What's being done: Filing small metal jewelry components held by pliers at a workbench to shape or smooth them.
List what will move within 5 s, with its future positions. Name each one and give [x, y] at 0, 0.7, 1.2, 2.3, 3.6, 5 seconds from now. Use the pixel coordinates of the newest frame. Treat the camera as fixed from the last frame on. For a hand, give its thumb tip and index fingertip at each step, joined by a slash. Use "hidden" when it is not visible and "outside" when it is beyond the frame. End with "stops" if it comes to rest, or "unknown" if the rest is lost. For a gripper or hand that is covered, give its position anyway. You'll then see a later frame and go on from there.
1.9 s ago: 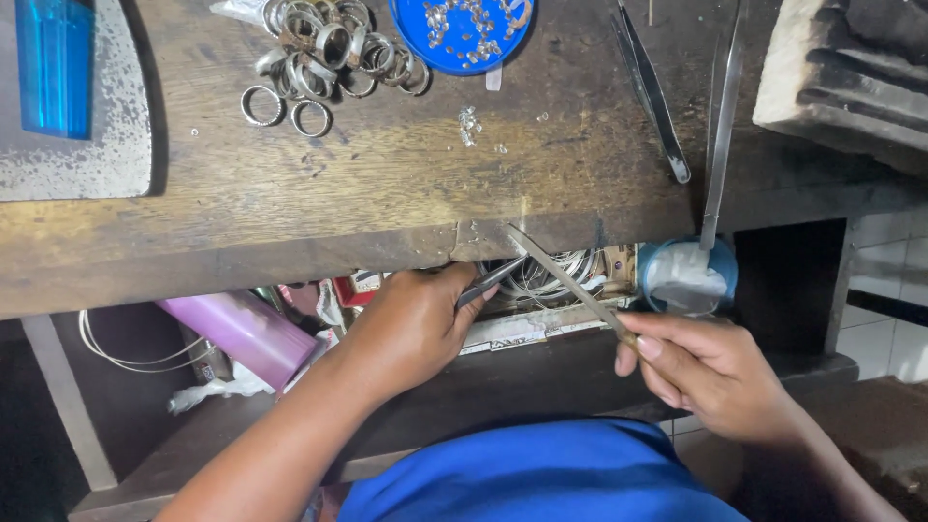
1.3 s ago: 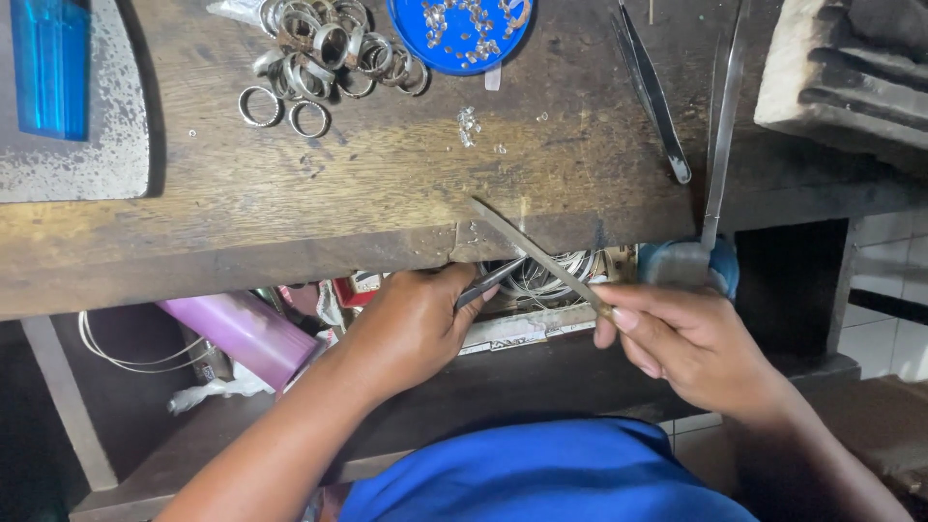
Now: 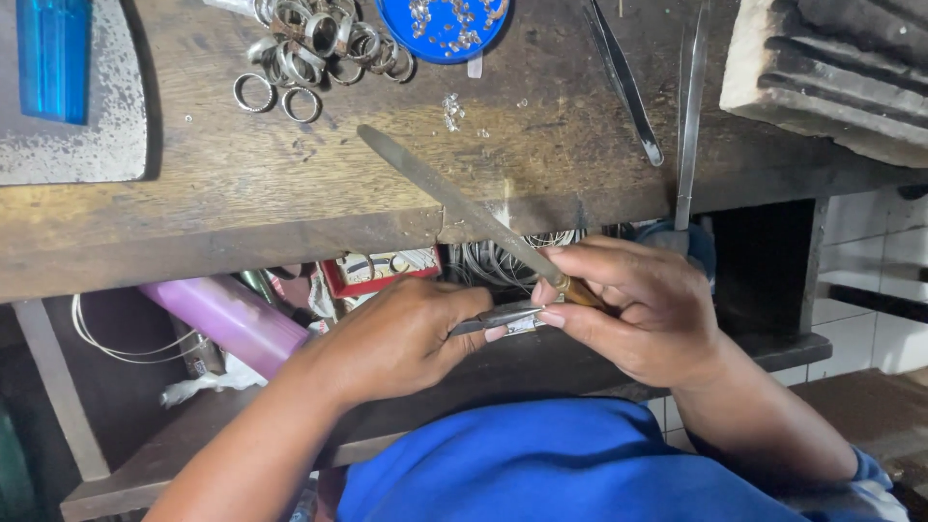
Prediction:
metal file with wooden handle: [478, 218] [493, 202] [484, 207] [485, 198] [536, 259] [494, 204]
small metal pliers: [490, 319] [490, 315] [487, 313] [487, 308] [476, 271] [487, 316]
left hand: [499, 335]/[466, 334] [500, 331]/[471, 329] [475, 328]/[468, 316] [492, 326]/[468, 316] [484, 281]/[469, 282] [500, 334]/[468, 333]
right hand: [542, 304]/[552, 252] [540, 306]/[563, 250] [535, 298]/[559, 246] [538, 284]/[558, 240] [584, 322]/[563, 282] [536, 306]/[556, 255]

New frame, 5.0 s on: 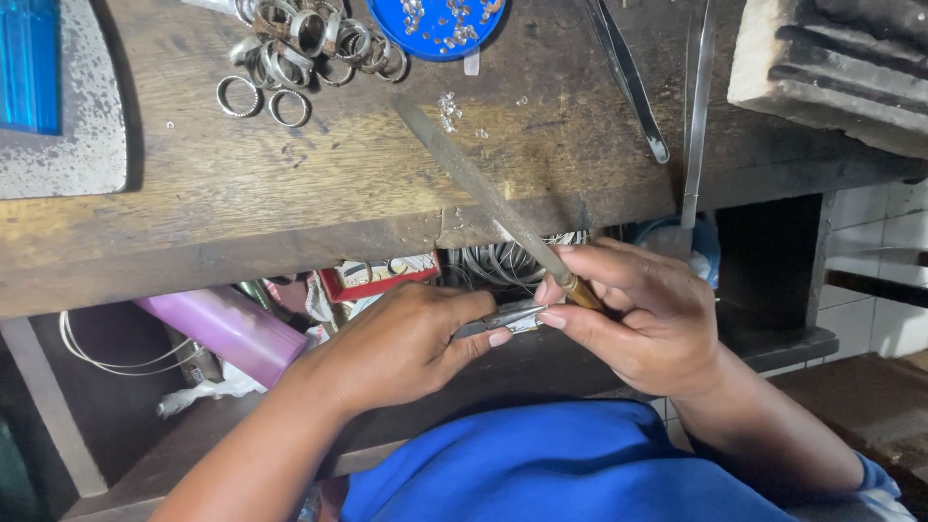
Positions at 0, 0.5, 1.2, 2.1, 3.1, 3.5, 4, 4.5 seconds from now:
metal file with wooden handle: [496, 206] [548, 235] [561, 288] [556, 247] [509, 198] [504, 211] [510, 212] [545, 201]
small metal pliers: [490, 322] [472, 271] [476, 273] [476, 272] [503, 321] [503, 325] [504, 324] [475, 275]
left hand: [505, 340]/[471, 339] [481, 285]/[459, 286] [481, 286]/[463, 285] [482, 282]/[473, 272] [522, 339]/[485, 347] [522, 347]/[484, 347] [520, 346]/[487, 344] [488, 289]/[462, 310]
right hand: [542, 312]/[563, 260] [605, 310]/[577, 263] [611, 348]/[584, 309] [613, 321]/[590, 280] [551, 311]/[568, 253] [556, 306]/[579, 259] [562, 301]/[577, 258] [600, 301]/[588, 244]

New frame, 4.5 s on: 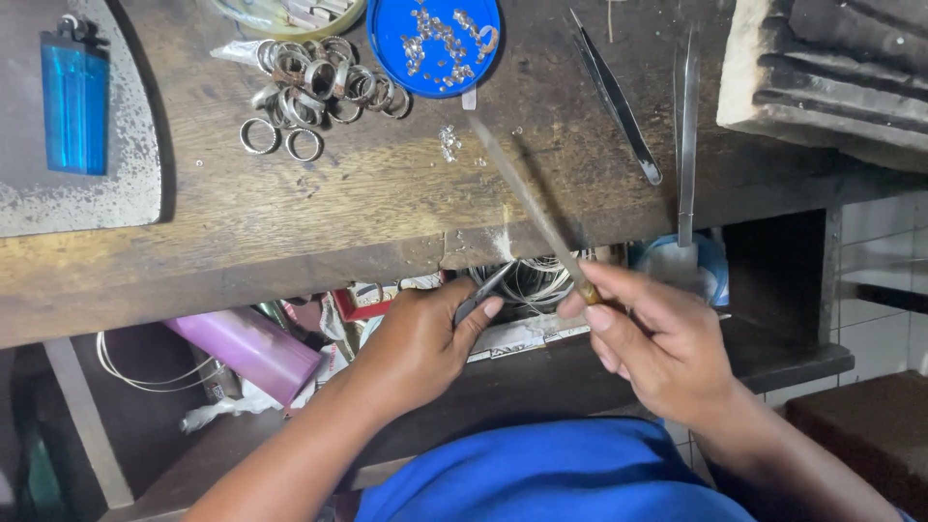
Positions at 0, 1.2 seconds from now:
metal file with wooden handle: [542, 222] [507, 240]
small metal pliers: [480, 293] [496, 339]
left hand: [492, 306]/[468, 327] [512, 352]/[485, 354]
right hand: [598, 317]/[585, 262] [545, 320]/[539, 250]

